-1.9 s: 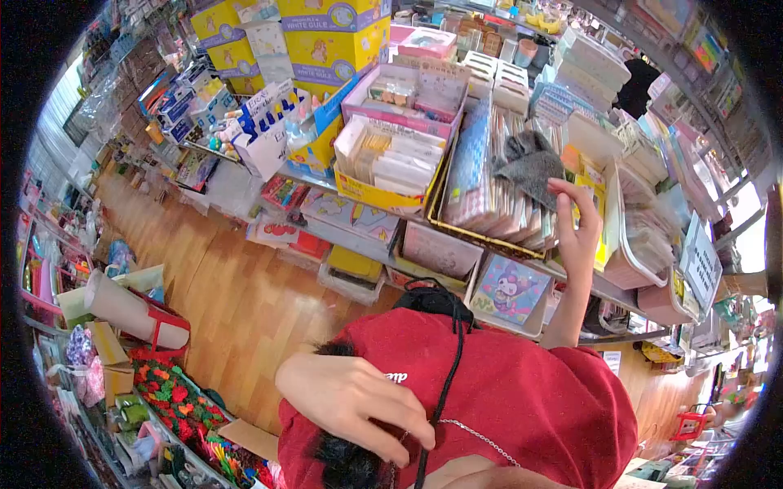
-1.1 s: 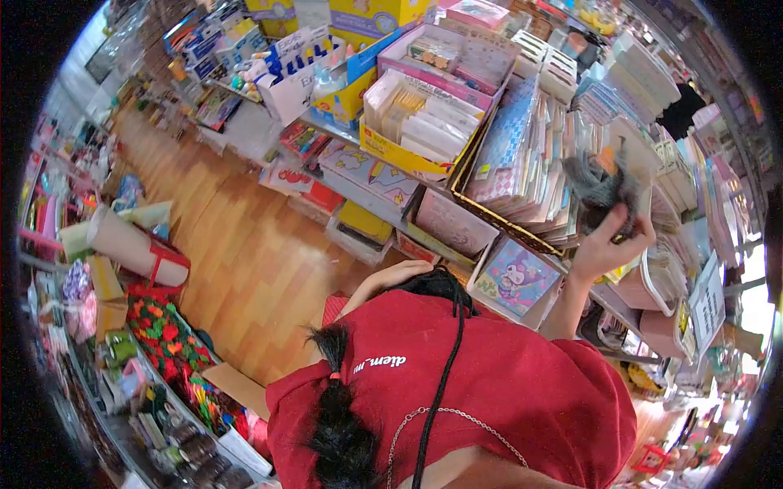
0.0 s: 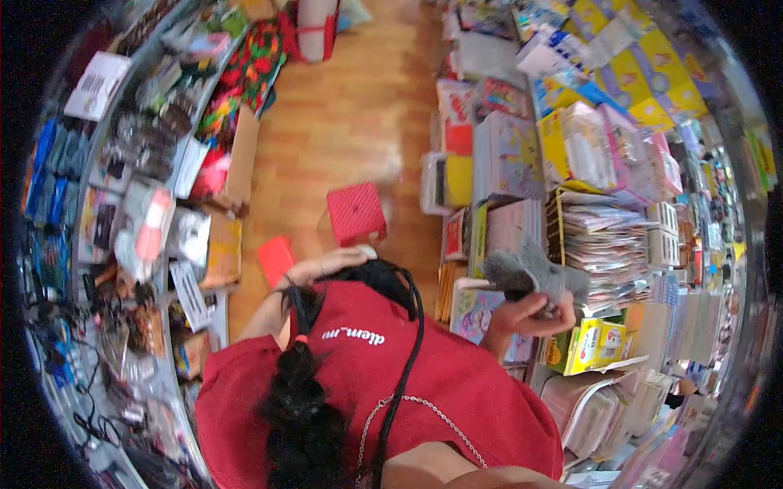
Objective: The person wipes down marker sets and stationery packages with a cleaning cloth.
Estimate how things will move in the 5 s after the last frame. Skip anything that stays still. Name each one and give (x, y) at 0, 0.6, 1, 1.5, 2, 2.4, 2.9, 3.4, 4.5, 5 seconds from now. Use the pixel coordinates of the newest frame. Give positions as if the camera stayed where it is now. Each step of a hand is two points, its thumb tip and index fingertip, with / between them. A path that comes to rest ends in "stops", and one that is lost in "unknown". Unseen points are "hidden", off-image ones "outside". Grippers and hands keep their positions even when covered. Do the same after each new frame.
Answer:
gray cleaning cloth: (531, 274) (432, 200) (402, 233) (363, 268) (374, 230) (381, 257) (381, 264) (374, 251) (362, 34) outside
red plastic stool: (356, 213) (356, 213) (356, 213) (358, 209) (372, 186) (377, 248) (387, 260) (389, 250) (384, 29) outside
small black device with white label: hidden hidden hidden hidden hidden hidden (340, 250) (346, 242) (267, 104) (297, 46)
left hand: (367, 258)/(374, 262) (275, 289)/(283, 288) (308, 231)/(309, 234) (344, 197)/(333, 198) (368, 177)/(359, 178) (355, 224)/(358, 229) (350, 243)/(350, 247) (340, 244)/(339, 249) (266, 103)/(268, 111) (287, 58)/(289, 67)
right hand: (543, 289)/(558, 297) (453, 197)/(463, 194) (413, 234)/(420, 237) (367, 267)/(370, 275) (387, 230)/(411, 227) (385, 253)/(391, 255) (385, 265)/(396, 265) (376, 251)/(390, 254) (365, 26)/(382, 31) outside

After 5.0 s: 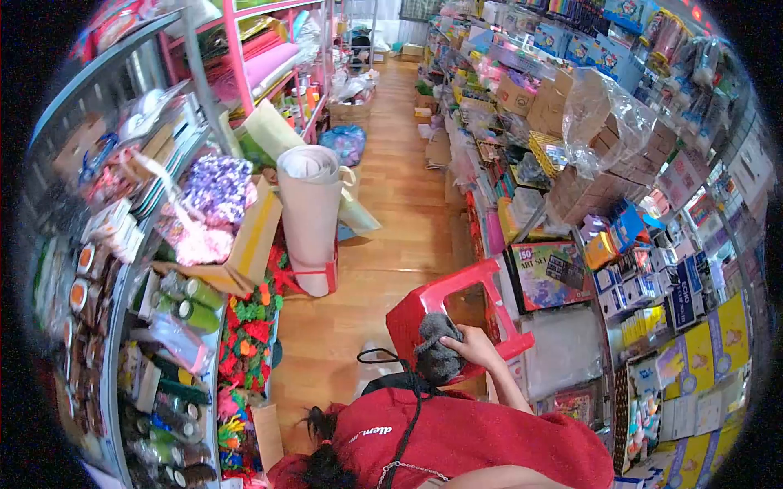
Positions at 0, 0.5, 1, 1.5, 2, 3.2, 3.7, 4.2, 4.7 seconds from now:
gray cleaning cloth: (438, 347) (416, 222) (416, 187) (421, 168) (423, 202) (441, 206) (460, 218) (483, 232) (493, 227)
red plastic stool: (455, 324) (435, 211) (431, 191) (434, 171) (426, 203) (437, 232) stops
small black device with white label: (307, 380) (321, 283) hidden hidden hidden hidden (428, 148) (507, 70) (559, 134)
left hand: (303, 415)/(308, 418) (307, 291)/(310, 298) (348, 227)/(349, 237) (364, 214)/(363, 224) (382, 211)/(379, 220) (380, 198)/(376, 207) (428, 146)/(426, 151) (500, 72)/(501, 63) (549, 127)/(556, 121)
right hand: (442, 340)/(452, 333) (421, 218)/(426, 219) (419, 180)/(418, 186) (419, 161)/(423, 172) (424, 197)/(431, 209) (439, 200)/(437, 214) (450, 228)/(443, 248) (488, 226)/(484, 240) (503, 223)/(494, 235)

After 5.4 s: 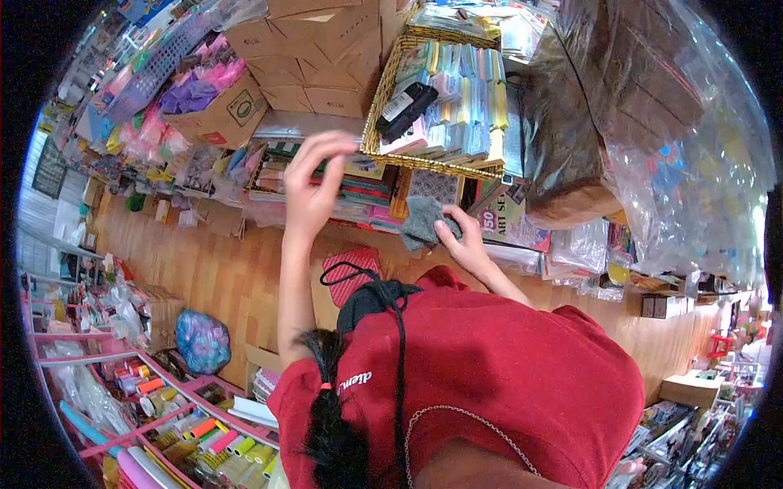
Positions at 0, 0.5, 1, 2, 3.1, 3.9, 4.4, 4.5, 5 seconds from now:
gray cleaning cloth: (426, 224) (401, 154) (210, 57) hidden hidden hidden hidden hidden hidden
left hand: (343, 156)/(350, 143) (215, 254)/(220, 247) (166, 111)/(172, 107) unknown
right hand: (435, 225)/(439, 212) (424, 166)/(428, 145) (222, 24)/(235, 48) unknown

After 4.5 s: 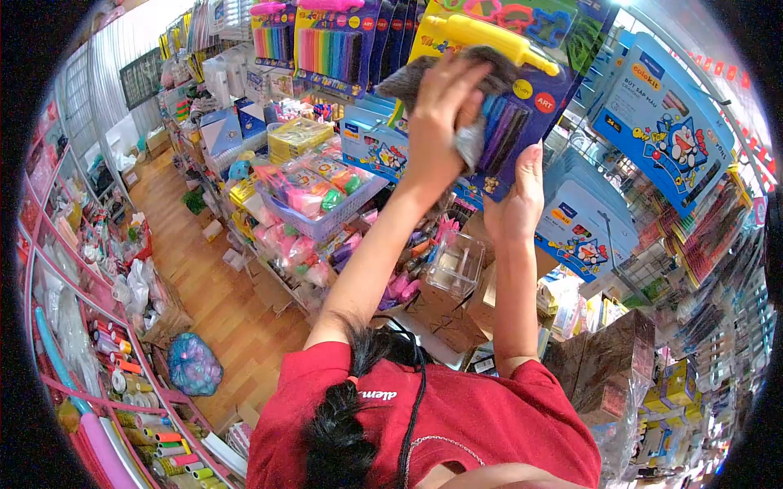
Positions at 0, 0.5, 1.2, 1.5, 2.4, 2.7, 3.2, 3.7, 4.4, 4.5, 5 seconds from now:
gray cleaning cloth: (450, 88) (488, 118) (473, 95) (436, 100) (501, 113) (428, 86) (462, 14) (464, 23) (458, 53) (477, 62) (494, 66)
modelling clay pack with yellow roller: (502, 73) (495, 67) (492, 67) (489, 69) (482, 62) (484, 67) (478, 71) (474, 69) stops
left hand: (481, 91)/(486, 64) (522, 130)/(534, 117) (492, 114)/(517, 97) (448, 94)/(452, 59) (503, 150)/(544, 128) (429, 98)/(442, 70) (435, 15)/outside (468, 3)/outside (504, 41)/(499, 22) (538, 62)/(536, 39) (553, 63)/(562, 50)
right hand: (543, 145)/(520, 114) (540, 148)/(518, 122) (537, 148)/(513, 122) (541, 151)/(516, 120) (538, 152)/(515, 122) (541, 152)/(512, 121) (537, 150)/(516, 121) (543, 150)/(522, 124) (525, 145)/(517, 127) (521, 143)/(517, 127) (518, 140)/(508, 122)

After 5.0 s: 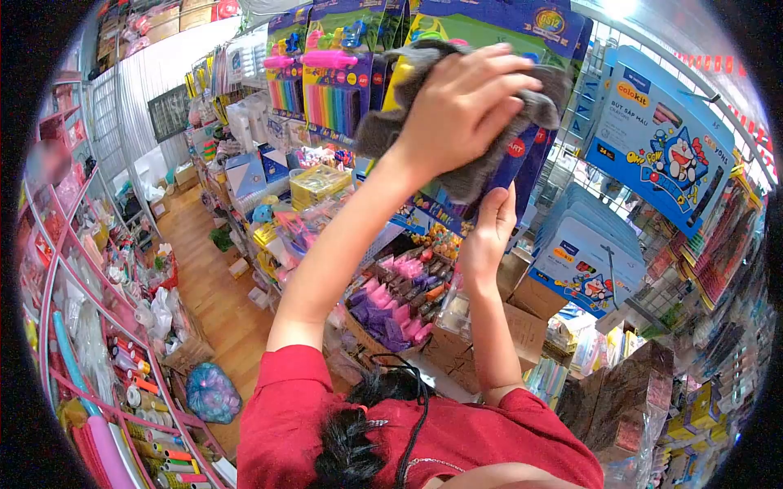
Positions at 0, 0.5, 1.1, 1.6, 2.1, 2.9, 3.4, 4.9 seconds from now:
gray cleaning cloth: (465, 116) (437, 81) (448, 69) (466, 77) (451, 71) (454, 112) (410, 96) (408, 119)
modelling clay pack with yellow roller: (480, 116) (477, 115) (475, 118) (477, 120) (483, 117) (477, 137) (472, 135) (472, 125)
left hand: (521, 104)/(530, 88) (447, 50)/(435, 22) (479, 25)/(480, 17) (509, 23)/(520, 19) (479, 25)/(500, 11) (512, 104)/(526, 79) (543, 130)/(553, 107) (419, 110)/(425, 98)
right hand: (501, 185)/(497, 167) (501, 185)/(493, 160) (501, 188)/(492, 170) (521, 186)/(502, 172) (519, 193)/(504, 169) (520, 191)/(502, 174) (509, 188)/(500, 174) (518, 189)/(508, 170)

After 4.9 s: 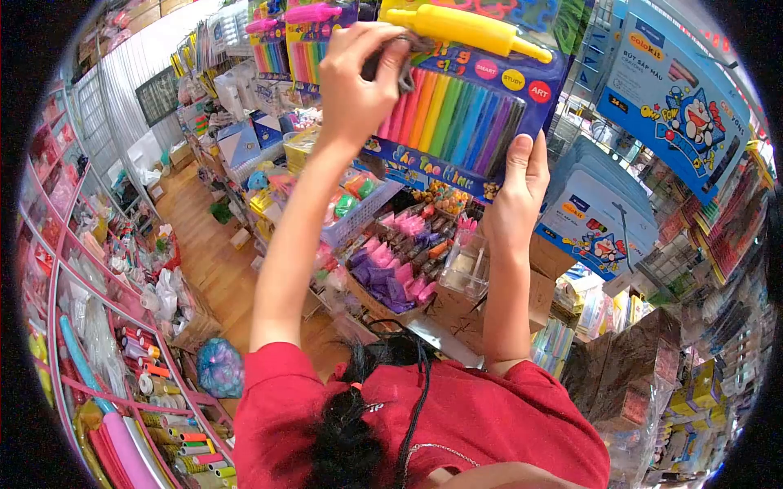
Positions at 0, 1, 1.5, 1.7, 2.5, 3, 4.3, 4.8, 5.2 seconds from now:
gray cleaning cloth: (398, 61) (365, 174) (496, 172) (468, 229) (547, 205) (424, 99) (597, 105) (402, 35) (510, 41)
modelling clay pack with yellow roller: (471, 67) (472, 96) (471, 91) (474, 80) (474, 64) (487, 62) (443, 58) (451, 70) (432, 49)
left hand: (410, 51)/(416, 38) (402, 156)/(398, 128) (489, 204)/(496, 184) (456, 185)/(462, 167) (375, 118)/(357, 104) (403, 123)/(428, 129) (375, 133)/(388, 144) (387, 145)/(396, 158) (374, 142)/(389, 150)
right hand: (526, 134)/(513, 115) (536, 139)/(513, 128) (532, 132)/(511, 121) (532, 187)/(529, 154) (552, 214)/(573, 182) (400, 117)/(366, 94) (608, 94)/(612, 82) (398, 52)/(371, 10) (508, 2)/outside

